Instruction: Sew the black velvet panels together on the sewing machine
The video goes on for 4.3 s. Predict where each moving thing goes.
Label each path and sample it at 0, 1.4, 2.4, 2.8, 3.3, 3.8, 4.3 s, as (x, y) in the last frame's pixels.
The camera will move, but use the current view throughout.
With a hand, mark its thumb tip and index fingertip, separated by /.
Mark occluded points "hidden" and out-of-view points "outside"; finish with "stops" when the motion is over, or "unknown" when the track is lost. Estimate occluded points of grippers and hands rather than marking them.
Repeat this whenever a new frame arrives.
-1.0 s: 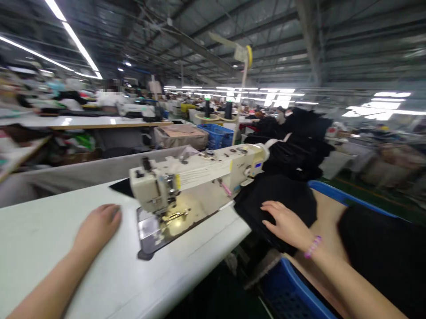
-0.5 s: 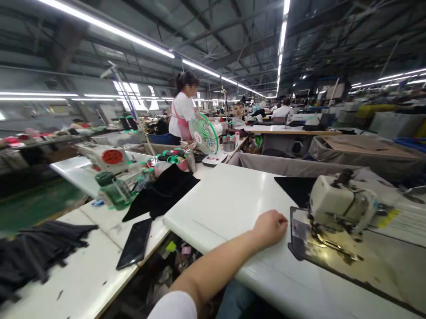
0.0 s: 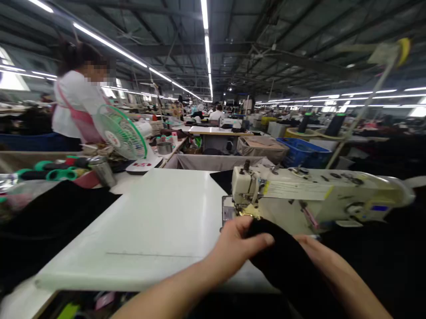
black velvet panel: (293, 270) (213, 266) (221, 250) (228, 251) (229, 251) (233, 251) (229, 249)
right hand: (309, 251)/(293, 243) (252, 266)/(252, 273) (256, 227)/(253, 225) (265, 230)/(264, 227) (268, 230)/(266, 227) (268, 223)/(267, 223) (267, 226)/(270, 227)

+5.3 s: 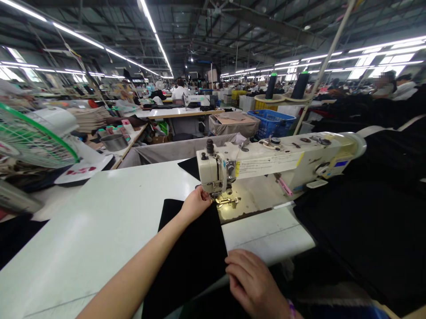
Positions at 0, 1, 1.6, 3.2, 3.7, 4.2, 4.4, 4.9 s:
black velvet panel: (190, 257) (185, 231) (184, 195) (169, 189) stops
black velvet panel: (366, 239) (366, 239) (366, 239) (246, 246) (194, 151) (202, 271) (201, 250) (207, 258)
left hand: (207, 200)/(207, 199) (208, 262)/(225, 251) (210, 214)/(217, 213) (206, 213)/(203, 217) unknown
right hand: (238, 273)/(226, 276) (232, 254)/(219, 251) (219, 213)/(214, 212) (281, 256)/(252, 220) (313, 188)/(311, 170) (240, 272)/(234, 275) (225, 221)/(226, 223) (234, 225)/(234, 219)

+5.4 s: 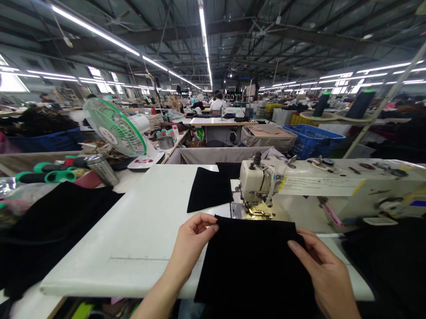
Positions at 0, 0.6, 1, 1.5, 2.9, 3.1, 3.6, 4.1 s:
black velvet panel: (210, 189) (210, 189) (210, 189) (210, 189) (210, 189) (210, 189) (211, 181) (191, 182)
black velvet panel: (253, 266) (254, 267) (249, 268) (254, 261) (230, 255) (230, 252) (232, 243) (229, 217)
left hand: (219, 227)/(216, 223) (220, 222)/(216, 222) (216, 223)/(213, 225) (207, 220)/(195, 221) (242, 206)/(241, 204) (242, 204)/(241, 203) (210, 189)/(208, 191) (194, 195)/(188, 189)
right hand: (290, 243)/(290, 233) (301, 243)/(297, 233) (300, 238)/(297, 231) (294, 231)/(292, 230) (277, 287)/(265, 286) (276, 284)/(264, 281) (275, 284)/(261, 280) (261, 248)/(250, 244)

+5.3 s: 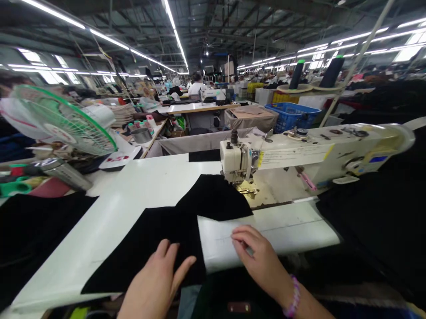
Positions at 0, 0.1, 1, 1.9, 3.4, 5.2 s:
black velvet panel: (150, 248) (159, 260) (199, 263) (262, 244) (205, 246) hidden
left hand: (183, 257)/(181, 252) (182, 253)/(184, 252) (167, 234)/(167, 239) (236, 204)/(228, 184) (214, 219)/(216, 201) unknown
right hand: (237, 241)/(230, 240) (225, 243)/(219, 242) (220, 214)/(221, 217) (282, 207)/(282, 213) (216, 203)/(210, 199) (401, 242)/(387, 232)

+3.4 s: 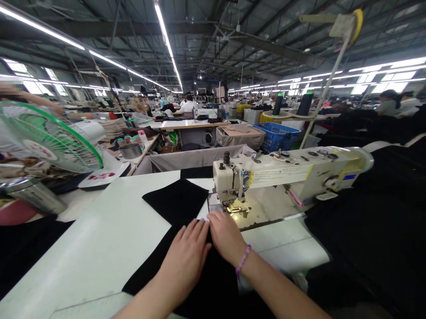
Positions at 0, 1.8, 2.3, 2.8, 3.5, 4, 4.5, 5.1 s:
black velvet panel: (373, 248) (373, 248) (379, 235) (389, 249) (257, 220) (231, 297) (207, 281) (206, 267)
right hand: (210, 223)/(204, 219) (384, 258)/(371, 247) (400, 263)/(396, 267) outside (310, 199)/(293, 192) (331, 303)/(299, 287) (237, 251)/(239, 260) (232, 231)/(229, 227)

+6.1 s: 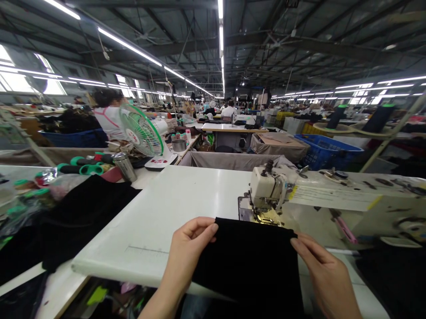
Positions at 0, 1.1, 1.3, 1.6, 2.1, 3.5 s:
black velvet panel: (252, 268) (255, 264) (254, 259) (254, 258) (224, 243) (237, 252)
left hand: (217, 225)/(215, 225) (209, 229)/(197, 223) unknown
right hand: (292, 242)/(292, 238) (294, 234)/(294, 235) (295, 233)/(297, 236) (295, 235)/(297, 237) (265, 284)/(270, 269) (283, 291)/(269, 284)

